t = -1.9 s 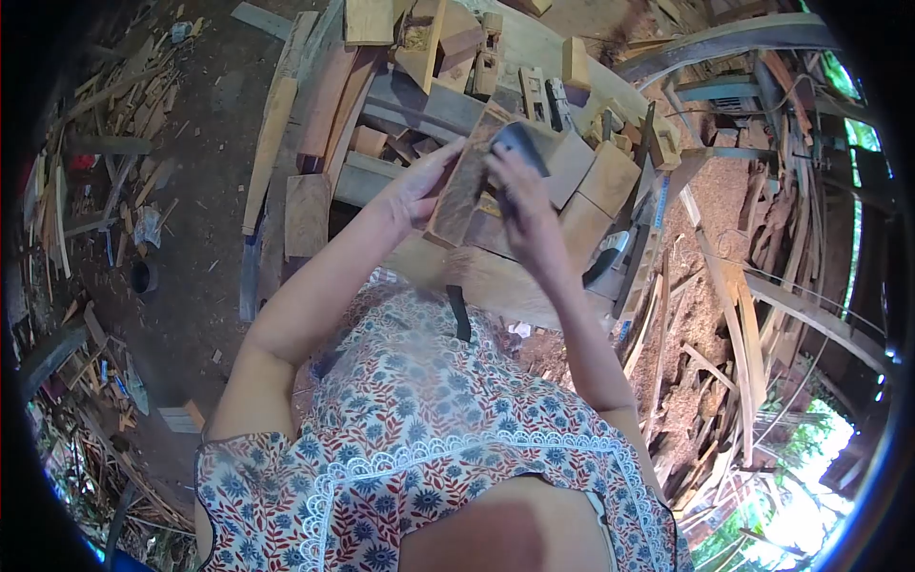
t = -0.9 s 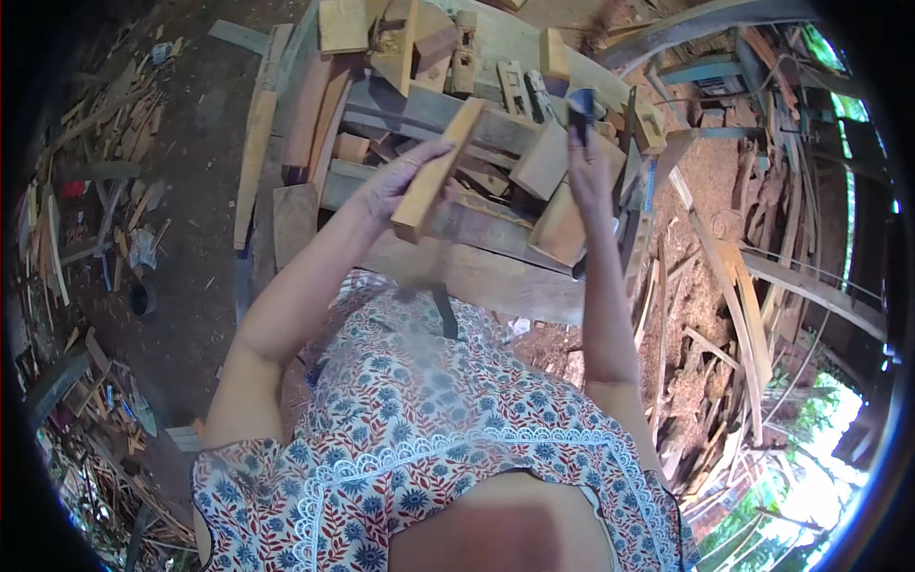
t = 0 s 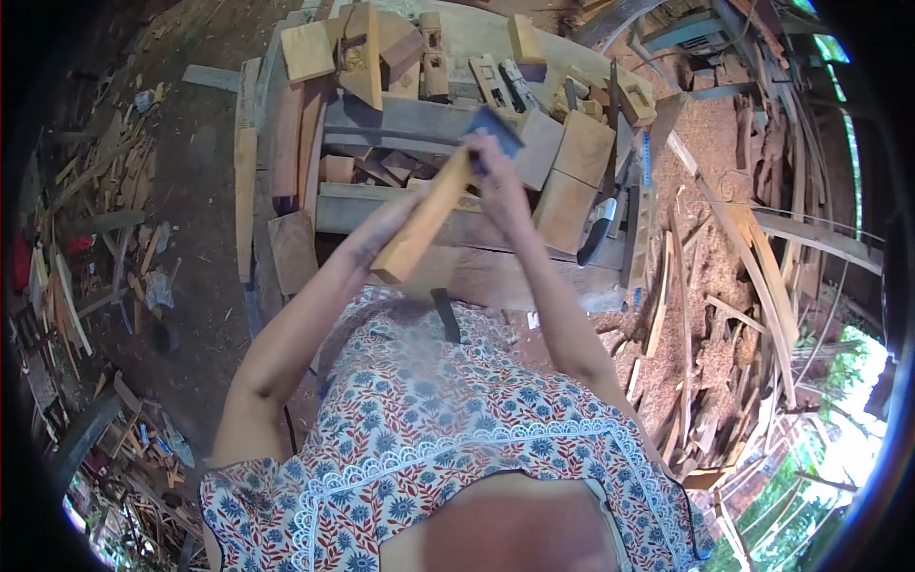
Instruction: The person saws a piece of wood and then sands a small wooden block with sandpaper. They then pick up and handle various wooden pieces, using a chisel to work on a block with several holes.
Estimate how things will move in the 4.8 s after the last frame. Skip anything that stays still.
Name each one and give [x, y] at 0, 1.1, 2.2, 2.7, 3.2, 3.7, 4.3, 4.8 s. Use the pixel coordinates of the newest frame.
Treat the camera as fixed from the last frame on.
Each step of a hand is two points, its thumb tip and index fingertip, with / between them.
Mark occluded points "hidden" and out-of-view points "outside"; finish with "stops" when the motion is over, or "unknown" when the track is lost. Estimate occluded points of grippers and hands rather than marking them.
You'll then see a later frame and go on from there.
dark sandpaper sheet: [493, 133] [583, 197] [462, 135] [454, 150] [505, 109] [492, 105] [440, 153] [443, 175]
long wooden block with dark side: [426, 214] [547, 173] stops
long reddish-brown wooden block: [287, 137] [284, 161] [437, 196] [443, 179] [427, 165] [436, 195] [430, 180] [432, 149]
left hand: [422, 185]/[438, 202] [328, 118]/[307, 118] [435, 145]/[455, 144] [431, 165]/[453, 173] [415, 136]/[453, 161] [431, 145]/[457, 159] [418, 153]/[445, 170] [420, 125]/[445, 145]
right hand: [466, 185]/[456, 153] [579, 194]/[578, 191] [449, 136]/[453, 102] [429, 205]/[408, 164] [494, 127]/[492, 110] [451, 149]/[442, 114] [431, 199]/[412, 163] [431, 229]/[420, 187]

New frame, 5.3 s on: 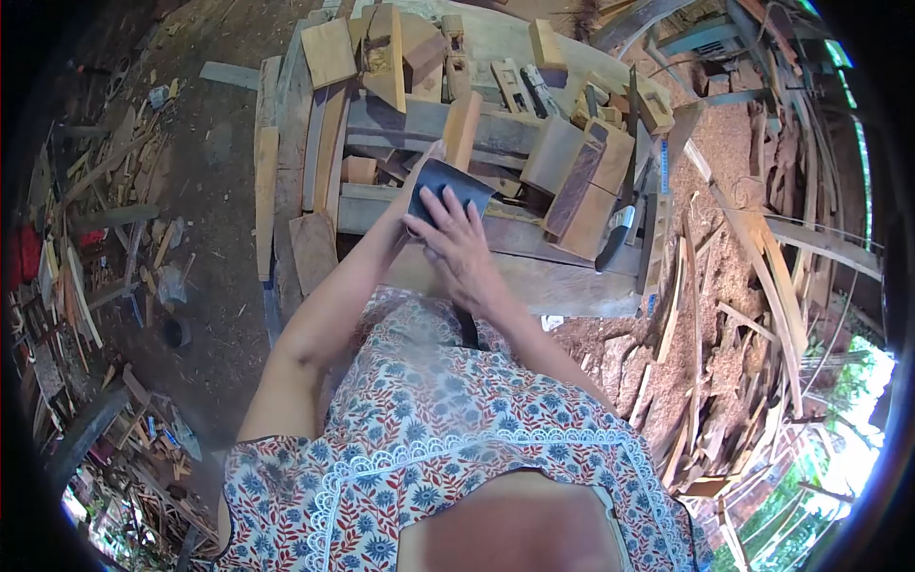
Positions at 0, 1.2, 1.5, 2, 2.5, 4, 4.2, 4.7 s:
dark sandpaper sheet: [449, 193] [475, 151] [449, 204] [579, 146] [674, 215] [487, 141] [470, 173] [472, 165]
long reddish-brown wooden block: [455, 157] [459, 184] [451, 164] [515, 206] [599, 193] stops
short wide wooden block: [313, 253] [313, 253] [313, 253] [313, 253] [313, 253] [454, 187] [440, 168] [445, 185]
left hand: [441, 160]/[467, 169] [452, 145]/[481, 155] [440, 150]/[471, 163] [516, 173]/[534, 192] [622, 201]/[616, 167] [428, 145]/[443, 147] [420, 136]/[433, 142] [443, 147]/[455, 152]
right hand: [443, 231]/[424, 197] [459, 199]/[448, 162] [441, 241]/[428, 209] [550, 177]/[557, 159] [686, 210]/[685, 207] [461, 181]/[452, 144] [449, 215]/[438, 179] [457, 207]/[451, 169]

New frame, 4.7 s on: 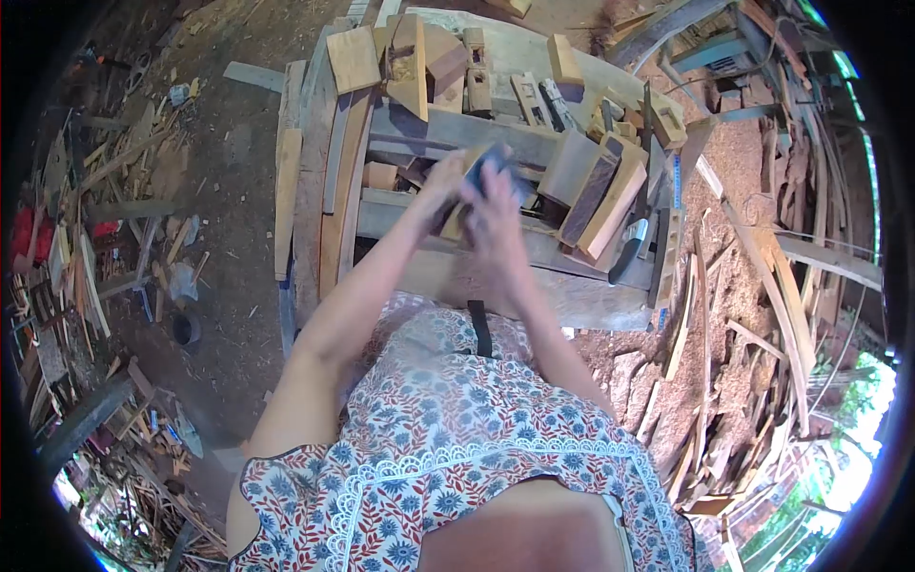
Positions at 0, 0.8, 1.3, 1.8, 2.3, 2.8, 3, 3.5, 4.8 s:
dark sandpaper sheet: [495, 173] [464, 184] [500, 145] [568, 131] [538, 141] [546, 143] [549, 137] [532, 137] [567, 145]
short wide wooden block: [466, 193] [468, 150] [473, 170] [502, 191] [494, 183] [497, 181] [496, 189] [503, 189] [486, 159]
left hand: [465, 155]/[476, 161] [437, 120]/[480, 136] [457, 120]/[494, 131] [476, 133]/[520, 156] [479, 140]/[500, 144] [481, 138]/[502, 142] [490, 144]/[511, 154] [481, 128]/[527, 139] [442, 110]/[484, 128]
right hand: [479, 212]/[474, 176] [446, 235]/[431, 199] [480, 185]/[473, 150] [566, 127]/[566, 117] [528, 180]/[521, 146] [527, 193]/[525, 156] [547, 169]/[544, 149] [521, 171]/[516, 138] [545, 166]/[549, 135]

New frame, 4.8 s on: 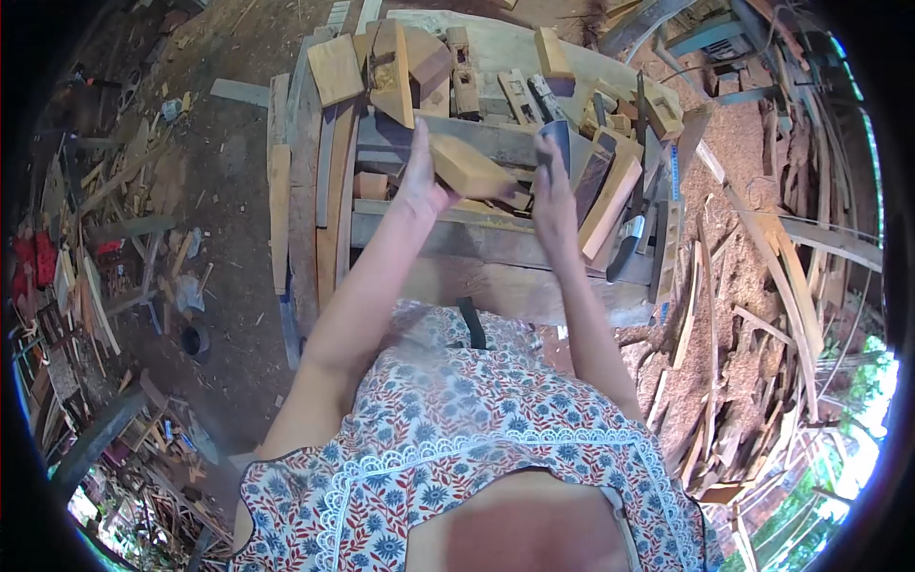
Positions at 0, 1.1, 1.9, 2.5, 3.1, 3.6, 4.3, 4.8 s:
dark sandpaper sheet: [553, 149] [621, 287] [657, 229] [644, 205] [644, 205] [644, 205] [644, 205] hidden
short wide wooden block: [470, 169] [583, 187] [569, 164] [569, 174] stops
wooden-handled chisel: hidden [651, 224] [651, 224] [649, 227] [679, 291] [666, 312] [543, 257] [310, 205]
wooden block with square holes: [668, 255] [668, 255] [668, 255] [668, 255] [668, 255] [670, 245] [667, 239] [545, 242]
left hand: [422, 122]/[467, 135] [603, 158]/[592, 157] [589, 164]/[564, 141] [577, 193]/[563, 180] [667, 294]/[697, 277] [657, 324]/[666, 301] [571, 270]/[557, 259] [335, 194]/[337, 197]
right hand: [530, 173]/[532, 141] [633, 302]/[636, 283] [666, 247]/[668, 237] [653, 241]/[656, 239] [684, 305]/[683, 299] [668, 282]/[693, 273] [651, 277]/[676, 275] [609, 270]/[613, 229]

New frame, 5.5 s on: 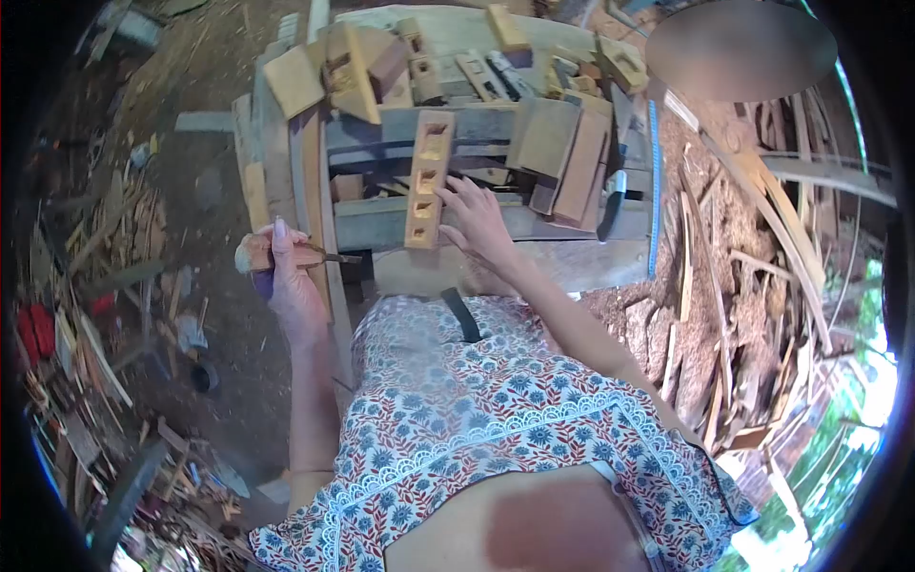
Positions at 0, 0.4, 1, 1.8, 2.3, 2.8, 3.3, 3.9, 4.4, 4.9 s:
long reddish-brown wooden block: [580, 166] [584, 161] [662, 198] [588, 255] [586, 195] [579, 204] [566, 165] [527, 27] [513, 33] [502, 40]
wooden-handled chisel: [286, 255] [395, 196] [399, 120] [427, 64] [432, 54] [451, 62] [463, 66] stops
left hand: [277, 229]/[281, 228] [401, 167]/[393, 168] [412, 98]/[408, 109] [452, 53]/[435, 51] [463, 49]/[449, 47] [476, 59]/[467, 59] [485, 68]/[476, 69] [490, 83]/[481, 72] [493, 82]/[484, 77] [485, 78]/[479, 66]
right hand: [455, 222]/[448, 186] [567, 199]/[595, 192] [619, 211]/[629, 198] [558, 278]/[575, 267] [561, 226]/[574, 216] [555, 233]/[570, 223] [558, 202]/[578, 185] [546, 60]/[545, 30] [528, 61]/[533, 43] [521, 61]/[522, 55]

